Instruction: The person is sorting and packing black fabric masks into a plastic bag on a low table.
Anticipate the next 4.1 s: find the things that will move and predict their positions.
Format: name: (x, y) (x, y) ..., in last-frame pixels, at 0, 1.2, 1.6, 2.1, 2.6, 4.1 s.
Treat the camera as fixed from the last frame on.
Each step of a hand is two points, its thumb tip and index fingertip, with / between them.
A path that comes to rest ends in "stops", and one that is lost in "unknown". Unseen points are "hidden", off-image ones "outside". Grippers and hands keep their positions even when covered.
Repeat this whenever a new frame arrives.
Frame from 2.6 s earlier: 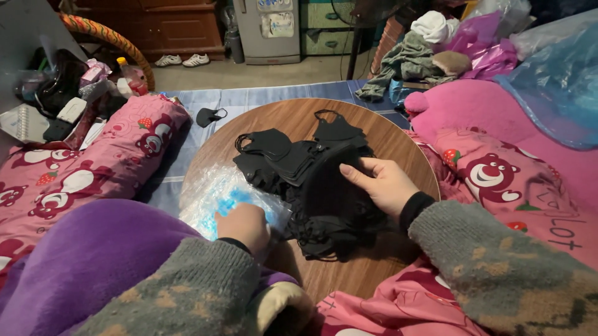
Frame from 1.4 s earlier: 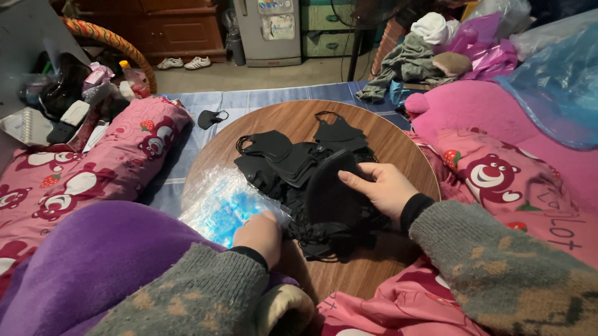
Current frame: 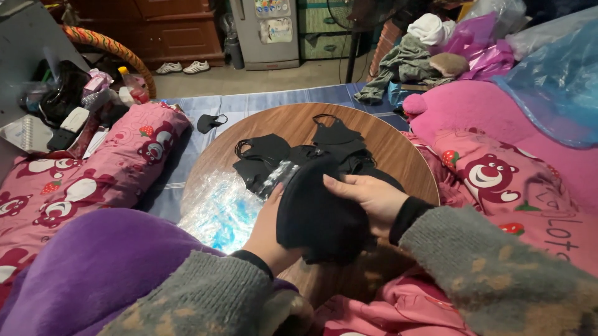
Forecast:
stack of black fabric masks: (318, 210) (334, 200) (333, 201) (338, 208) (350, 201) (329, 209)
clear plastic bag: (280, 177) (307, 168) (296, 171) (296, 182) (300, 178) (301, 168)
left hand: (311, 216)/(299, 177) (306, 217)/(287, 183) (289, 174)/(294, 176) (263, 160)/(269, 159) (257, 152)/(278, 161) (302, 180)/(307, 159)
right hand: (317, 177)/(315, 189) (336, 159)/(333, 173) (334, 170)/(337, 182) (330, 186)/(333, 191) (340, 182)/(346, 181) (324, 195)/(326, 191)

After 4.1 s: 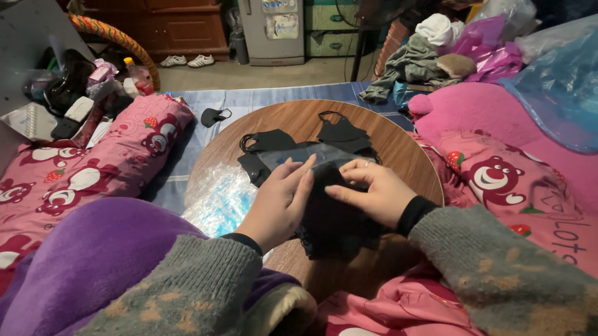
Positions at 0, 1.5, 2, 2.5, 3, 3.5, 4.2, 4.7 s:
stack of black fabric masks: (335, 205) (345, 198) (339, 188) (337, 187) (338, 190) (336, 197) (317, 160) (347, 172)
clear plastic bag: (308, 163) (312, 163) (322, 169) (334, 179) (343, 183) (345, 194) (321, 154) (348, 165)
left hand: (310, 175)/(315, 154) (323, 182)/(322, 156) (354, 209)/(357, 178) (376, 225)/(380, 193) (298, 162)/(295, 167) (321, 181)/(320, 192) (312, 168)/(317, 166) (321, 157)/(327, 163)
right hand: (331, 190)/(332, 187) (337, 164)/(337, 165) (340, 167)/(340, 159) (358, 177)/(355, 174) (349, 164)/(349, 160) (343, 190)/(347, 180) (340, 177)/(335, 171) (361, 147)/(358, 152)

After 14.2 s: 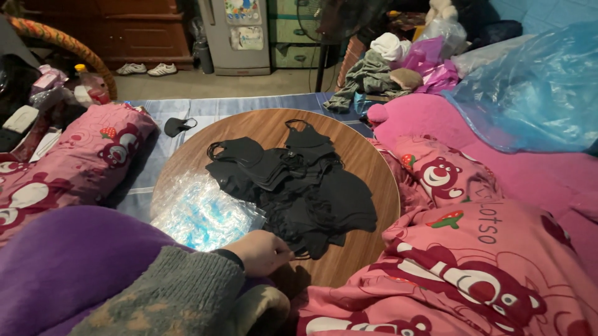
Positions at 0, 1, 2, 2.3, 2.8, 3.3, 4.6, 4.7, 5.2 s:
black fabric mask: hidden hidden (203, 201) (205, 205) (233, 137) (295, 188) (249, 173) stops
left hand: (293, 254)/(290, 260) (300, 225)/(285, 215) (223, 224)/(216, 227) (223, 222)/(220, 224) (232, 160)/(227, 169) (292, 185)/(296, 198) (244, 164)/(255, 174) (237, 162)/(247, 171) (235, 163)/(245, 172)

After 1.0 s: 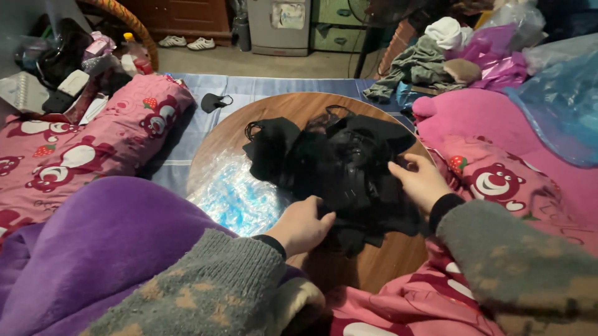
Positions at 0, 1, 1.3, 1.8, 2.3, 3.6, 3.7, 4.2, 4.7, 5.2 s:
black fabric mask: hidden (238, 181) (239, 184) (276, 117) (337, 177) (290, 157) stops
black fabric mask: hidden hidden hidden hidden hidden hidden hidden (412, 170) (439, 124) (377, 159)
left hand: (335, 216)/(319, 204) (257, 206)/(249, 208) (256, 204)/(252, 205) (273, 141)/(267, 150) (337, 174)/(338, 188) (288, 146)/(296, 159) (281, 144)/(287, 154) (279, 145)/(285, 154) (276, 147)/(292, 154) (282, 144)/(290, 156)
right hand: (383, 162)/(401, 156) (359, 188)/(358, 169) (359, 189)/(359, 172) (372, 159)/(376, 143) (350, 171)/(350, 159) (390, 172)/(395, 176) (405, 162)/(409, 169) (422, 153)/(433, 158) (457, 121)/(449, 117) (389, 172)/(413, 163)

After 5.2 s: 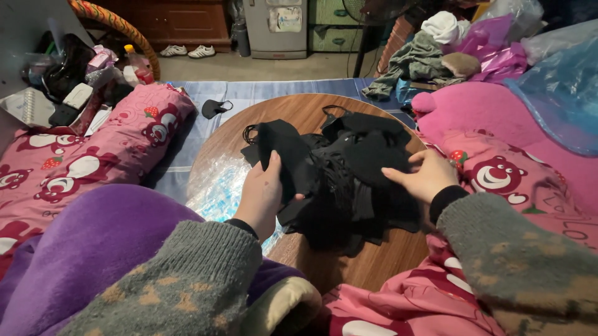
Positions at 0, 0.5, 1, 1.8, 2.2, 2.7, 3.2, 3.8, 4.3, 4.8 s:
pile of black fabric masks: (348, 185) (348, 185) (348, 185) (348, 185) (348, 185) (348, 185) (336, 185) (342, 187) (332, 191) (332, 191)
black fabric mask: (285, 159) (290, 162) (299, 163) (316, 177) (318, 177) (230, 125) (210, 130) (221, 134) (232, 137) (235, 138)
black fabric mask: (376, 159) (371, 169) (393, 174) (359, 168) (342, 187) (243, 125) (224, 130) (233, 134) (244, 137) (248, 139)
black fabric mask: hidden hidden hidden hidden hidden hidden hidden (361, 169) (357, 176) (379, 171)
left hand: (277, 148)/(286, 158) (282, 154)/(291, 165) (294, 153)/(304, 168) (315, 145)/(322, 171) (338, 166)/(344, 185) (226, 103)/(243, 116) (207, 113)/(224, 124) (216, 115)/(229, 131) (229, 116)/(240, 132) (233, 121)/(245, 137)
right hand: (388, 171)/(412, 161) (372, 180)/(362, 142) (392, 147)/(399, 135) (374, 128)/(371, 138) (346, 162)/(354, 165) (375, 160)/(385, 141) (343, 187)/(349, 158) (411, 181)/(411, 167) (367, 175)/(376, 154) (395, 149)/(402, 147)

